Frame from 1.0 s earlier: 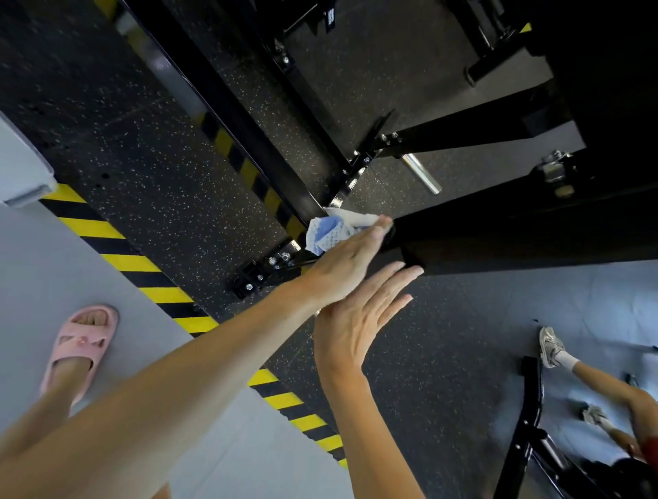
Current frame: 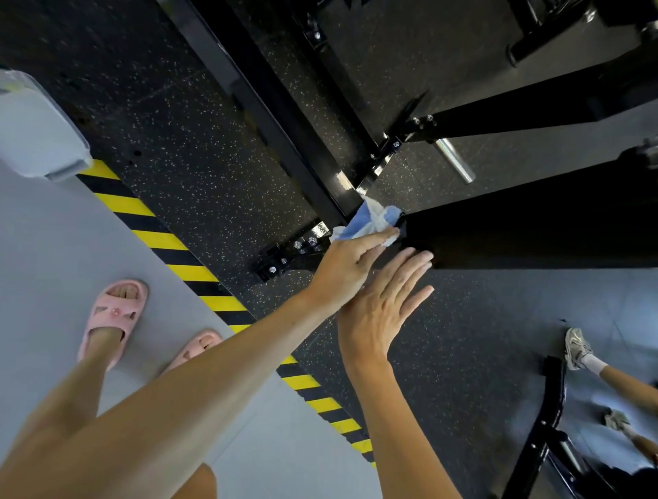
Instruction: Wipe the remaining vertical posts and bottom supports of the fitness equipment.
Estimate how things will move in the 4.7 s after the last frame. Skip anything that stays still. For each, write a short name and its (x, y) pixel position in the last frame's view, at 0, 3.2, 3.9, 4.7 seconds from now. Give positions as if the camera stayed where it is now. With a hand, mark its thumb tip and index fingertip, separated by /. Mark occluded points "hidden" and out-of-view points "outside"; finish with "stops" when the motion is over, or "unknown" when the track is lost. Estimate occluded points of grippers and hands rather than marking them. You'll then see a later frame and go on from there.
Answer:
blue and white cleaning cloth: (368, 221) (341, 230) (350, 210) (317, 241)
left hand: (375, 243)/(387, 229) (342, 257)/(381, 225) (356, 228)/(400, 216) (352, 262)/(371, 228)
right hand: (367, 286)/(413, 257) (367, 301)/(394, 255) (370, 303)/(393, 257) (363, 298)/(392, 254)

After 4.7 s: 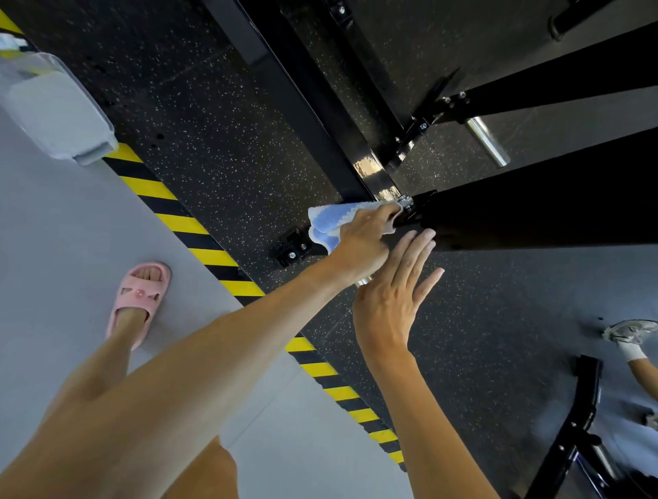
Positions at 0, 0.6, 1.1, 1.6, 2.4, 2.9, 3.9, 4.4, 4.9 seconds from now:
blue and white cleaning cloth: (339, 221) (333, 240) (288, 271) (394, 193) (395, 194) (389, 202) (339, 213) (320, 223) (347, 219)
left hand: (377, 244)/(398, 208) (337, 231)/(344, 225) (320, 232)/(319, 230) (388, 173)/(405, 156) (392, 207)/(393, 211) (369, 218)/(381, 218) (344, 220)/(344, 219) (356, 220)/(356, 201) (346, 226)/(344, 210)
right hand: (388, 283)/(422, 234) (359, 288)/(386, 235) (318, 244)/(313, 247) (358, 246)/(384, 220) (347, 254)/(377, 222) (348, 260)/(379, 233) (325, 283)/(340, 240) (343, 283)/(348, 240) (337, 281)/(349, 246)

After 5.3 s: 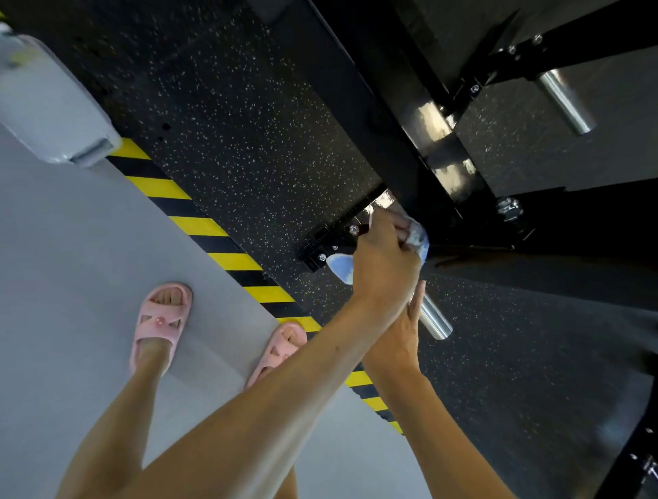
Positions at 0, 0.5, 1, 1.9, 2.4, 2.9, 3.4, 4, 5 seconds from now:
blue and white cleaning cloth: (413, 239) outside hidden hidden hidden hidden hidden hidden hidden
left hand: (403, 241)/(404, 225) (643, 155)/outside unknown
right hand: (356, 313)/(368, 274) (370, 329)/(396, 258) (420, 335)/(437, 251) unknown

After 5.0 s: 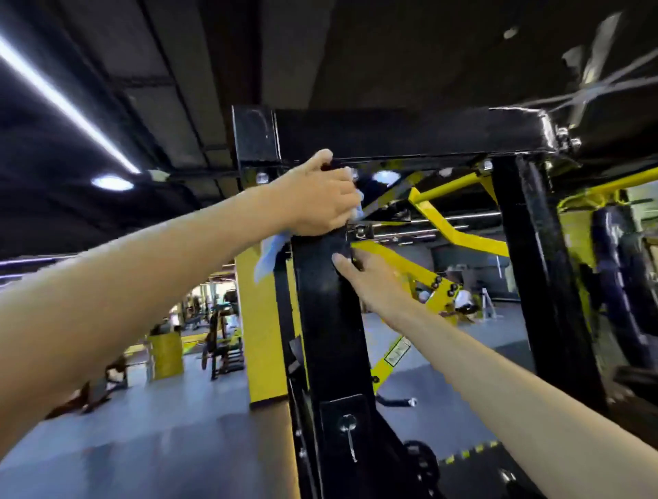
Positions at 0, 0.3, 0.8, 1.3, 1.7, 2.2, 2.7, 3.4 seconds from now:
blue and white cleaning cloth: (273, 250) (324, 263) (327, 182) (294, 297) (186, 451) outside outside outside
left hand: (350, 210)/(335, 206) (356, 218)/(337, 213) (315, 204)/(319, 185) (253, 321)/(286, 307) (180, 408)/(193, 416) outside outside outside
right hand: (331, 253)/(330, 258) (331, 251)/(332, 259) (329, 254)/(326, 258) (340, 280)/(357, 242) (248, 381)/(218, 339) outside outside outside

